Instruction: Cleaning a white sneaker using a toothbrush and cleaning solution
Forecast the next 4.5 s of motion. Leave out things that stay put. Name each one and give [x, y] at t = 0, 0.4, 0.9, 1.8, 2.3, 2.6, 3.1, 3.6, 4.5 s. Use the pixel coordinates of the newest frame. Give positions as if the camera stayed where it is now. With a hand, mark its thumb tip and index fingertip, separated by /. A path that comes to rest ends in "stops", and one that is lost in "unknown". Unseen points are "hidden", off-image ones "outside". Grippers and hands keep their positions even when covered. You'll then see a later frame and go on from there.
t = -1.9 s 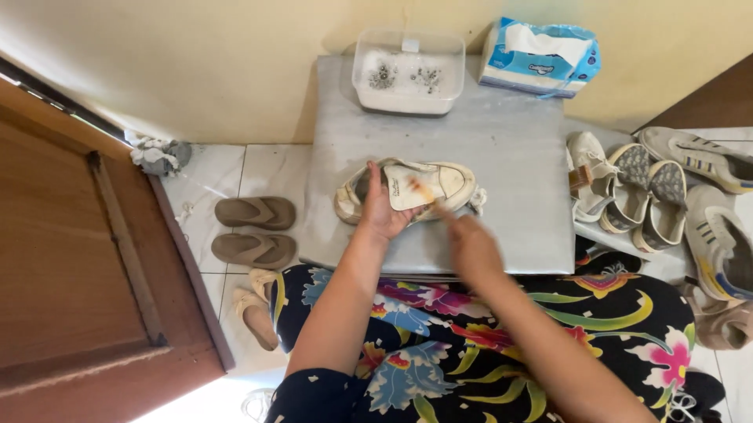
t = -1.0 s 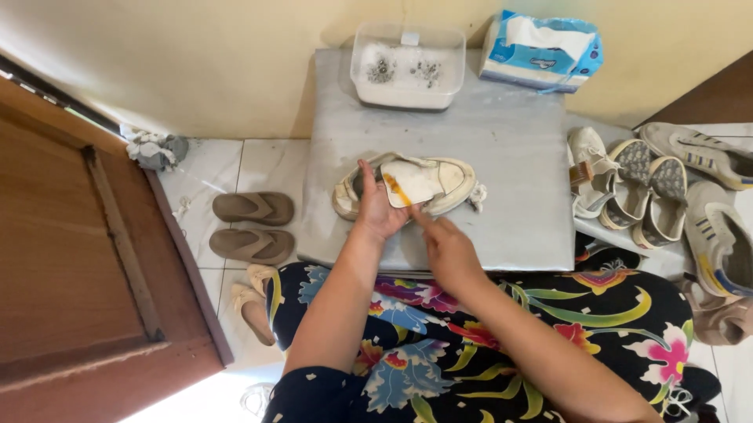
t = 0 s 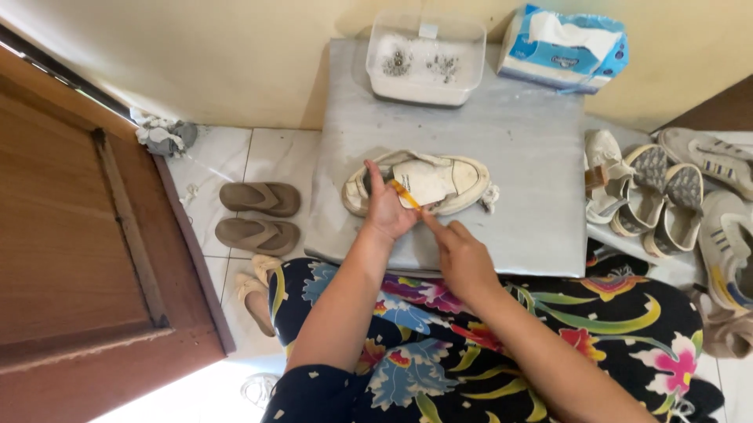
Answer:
orange toothbrush: [415, 206] [433, 209] [423, 195] [490, 196] [496, 195] [498, 185] [443, 202] [507, 121] [415, 75]
left hand: [360, 162]/[423, 162] [360, 162]/[421, 159] [365, 160]/[420, 160] [390, 162]/[424, 165] [455, 191]/[440, 199] [428, 178]/[421, 168] [380, 160]/[417, 159] [382, 150]/[427, 159] [387, 161]/[418, 169]
right hand: [441, 240]/[422, 215] [449, 238]/[434, 218] [440, 226]/[423, 199] [506, 225]/[499, 202] [505, 226]/[501, 199] [509, 218]/[501, 191] [472, 237]/[449, 207] [525, 164]/[522, 155] [431, 79]/[426, 74]

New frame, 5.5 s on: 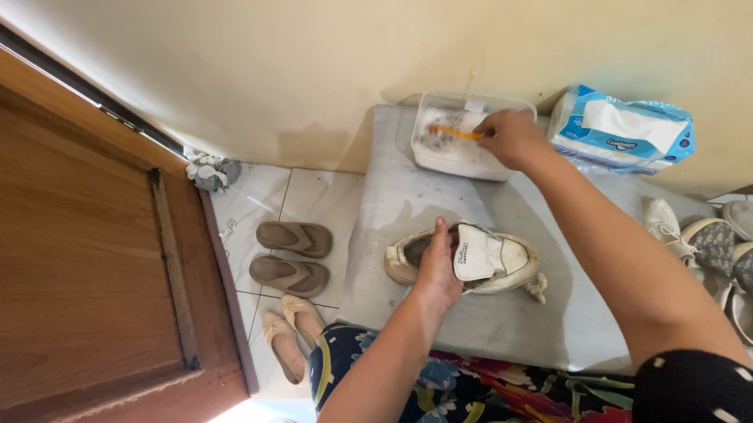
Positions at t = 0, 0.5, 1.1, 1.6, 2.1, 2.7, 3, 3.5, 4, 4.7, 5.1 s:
orange toothbrush: [466, 135] [535, 171] [504, 278] [491, 276] [509, 280] [517, 268] [518, 265] [493, 273] [516, 279] [567, 244] [551, 238]
left hand: [437, 219]/[466, 226] [441, 216]/[461, 224] [429, 217]/[472, 228] [424, 215]/[474, 225] [417, 215]/[467, 224] [420, 216]/[466, 226] [445, 224]/[462, 231] [437, 226]/[455, 231] stops
right hand: [484, 144]/[480, 134] [550, 198]/[537, 177] [516, 316]/[500, 284] [494, 313]/[482, 281] [513, 321]/[499, 294] [529, 301]/[513, 270] [524, 299]/[511, 267] [500, 306]/[485, 274] [525, 312]/[510, 280] [569, 279]/[573, 282] [553, 273]/[552, 257]

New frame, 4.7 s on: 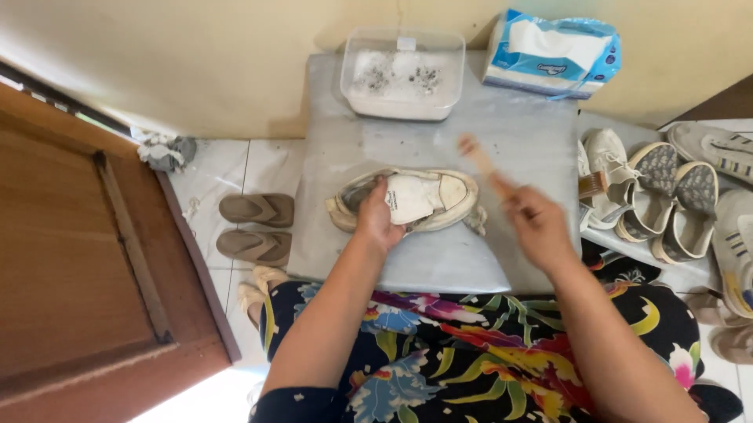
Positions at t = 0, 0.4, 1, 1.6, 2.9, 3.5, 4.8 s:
white laceless sneaker: [404, 200] [402, 201] [394, 208] [425, 224] [433, 227] [433, 226] [447, 212]
crumpled tissue: [476, 220] [476, 220] [478, 205] [444, 208] [459, 229] [449, 206] [515, 164]
left hand: [378, 177]/[396, 180] [379, 174]/[398, 178] [373, 184]/[387, 187] [398, 194]/[450, 200] [400, 188]/[445, 204] [400, 187]/[449, 206] [349, 179]/[397, 174]
right hand: [503, 209]/[506, 212] [494, 208]/[492, 192] [477, 213]/[481, 196] [443, 209]/[441, 206] [457, 239]/[457, 238] [447, 213]/[445, 210] [512, 179]/[509, 160]

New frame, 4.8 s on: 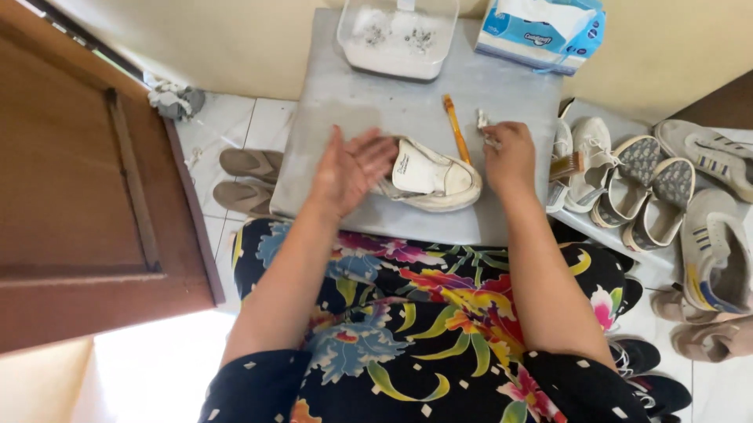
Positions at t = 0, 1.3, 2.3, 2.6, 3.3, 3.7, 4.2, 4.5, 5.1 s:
white laceless sneaker: [421, 176] [359, 164] [356, 172] [357, 186] stops
orange toothbrush: [456, 130] [424, 161] [436, 44] [404, 43] [401, 36] [398, 36] [399, 40] [398, 57] [429, 67]
left hand: [328, 124]/[376, 129] [362, 221]/[319, 171] [337, 191]/[335, 187] [313, 203]/[311, 190] [226, 221]/[214, 208] [236, 220]/[224, 208] [237, 219]/[229, 207] [237, 218]/[229, 206] [276, 217]/[257, 198]
right hand: [485, 150]/[484, 131] [432, 190]/[437, 158] [472, 71]/[458, 55] [443, 55]/[426, 46] [439, 51]/[421, 40] [421, 53]/[414, 41] [423, 50]/[417, 45] [415, 64]/[408, 61] [458, 91]/[447, 75]

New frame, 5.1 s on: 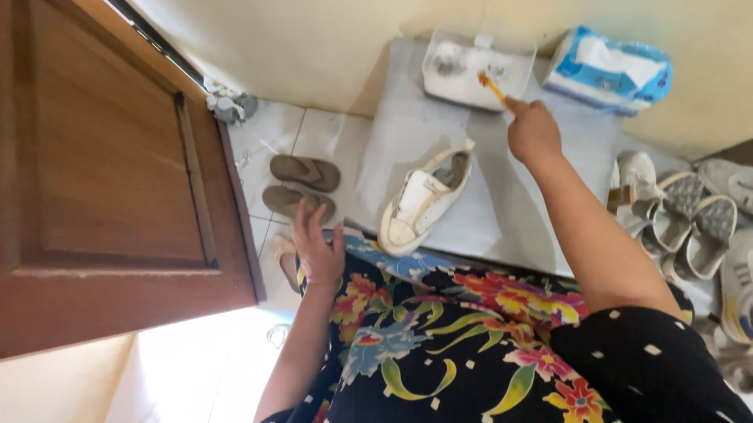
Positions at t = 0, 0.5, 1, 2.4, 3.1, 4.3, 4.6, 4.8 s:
white laceless sneaker: [425, 200] [425, 200] [417, 191] [420, 198] [429, 185] stops
orange toothbrush: [500, 95] [509, 112] [505, 124] [434, 248] [441, 244] [461, 230] [464, 224] [468, 207]
left hand: [342, 224]/[326, 206] [397, 246]/[383, 223] [406, 251]/[379, 209] [409, 257]/[374, 208] [418, 243]/[392, 207] [418, 249]/[394, 216] stops
right hand: [519, 118]/[508, 103] [526, 139]/[516, 114] [525, 164]/[513, 134] [473, 280]/[446, 252] [467, 278]/[447, 248] [485, 270]/[466, 240] [484, 258]/[469, 238] [495, 242]/[476, 213]

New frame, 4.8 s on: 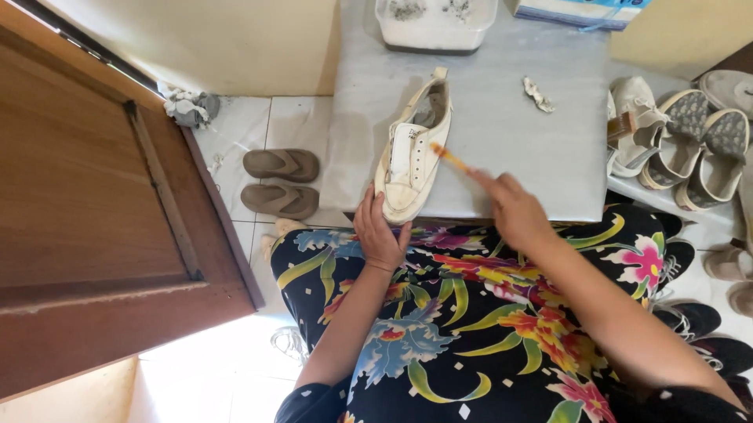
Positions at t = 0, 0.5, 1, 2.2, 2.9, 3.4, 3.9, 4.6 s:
white laceless sneaker: [414, 148] [423, 138] [420, 130] [414, 144] [416, 142] [414, 152] [415, 159] [418, 169]
orange toothbrush: [461, 167] [456, 175] [457, 163] [457, 145] [456, 153] [478, 142] [481, 146] [544, 126]
left hand: [413, 223]/[382, 192] [426, 186]/[409, 154] [425, 140]/[424, 130] [358, 105]/[413, 130] [362, 107]/[414, 127] [393, 134]/[387, 129] [392, 144]/[391, 139] [417, 162]/[417, 162]
right hand: [495, 201]/[471, 173] [511, 186]/[470, 174] [503, 170]/[470, 164] [490, 158]/[478, 164] [490, 163]/[474, 166] [499, 166]/[485, 168] [507, 190]/[488, 156] [552, 180]/[548, 138]

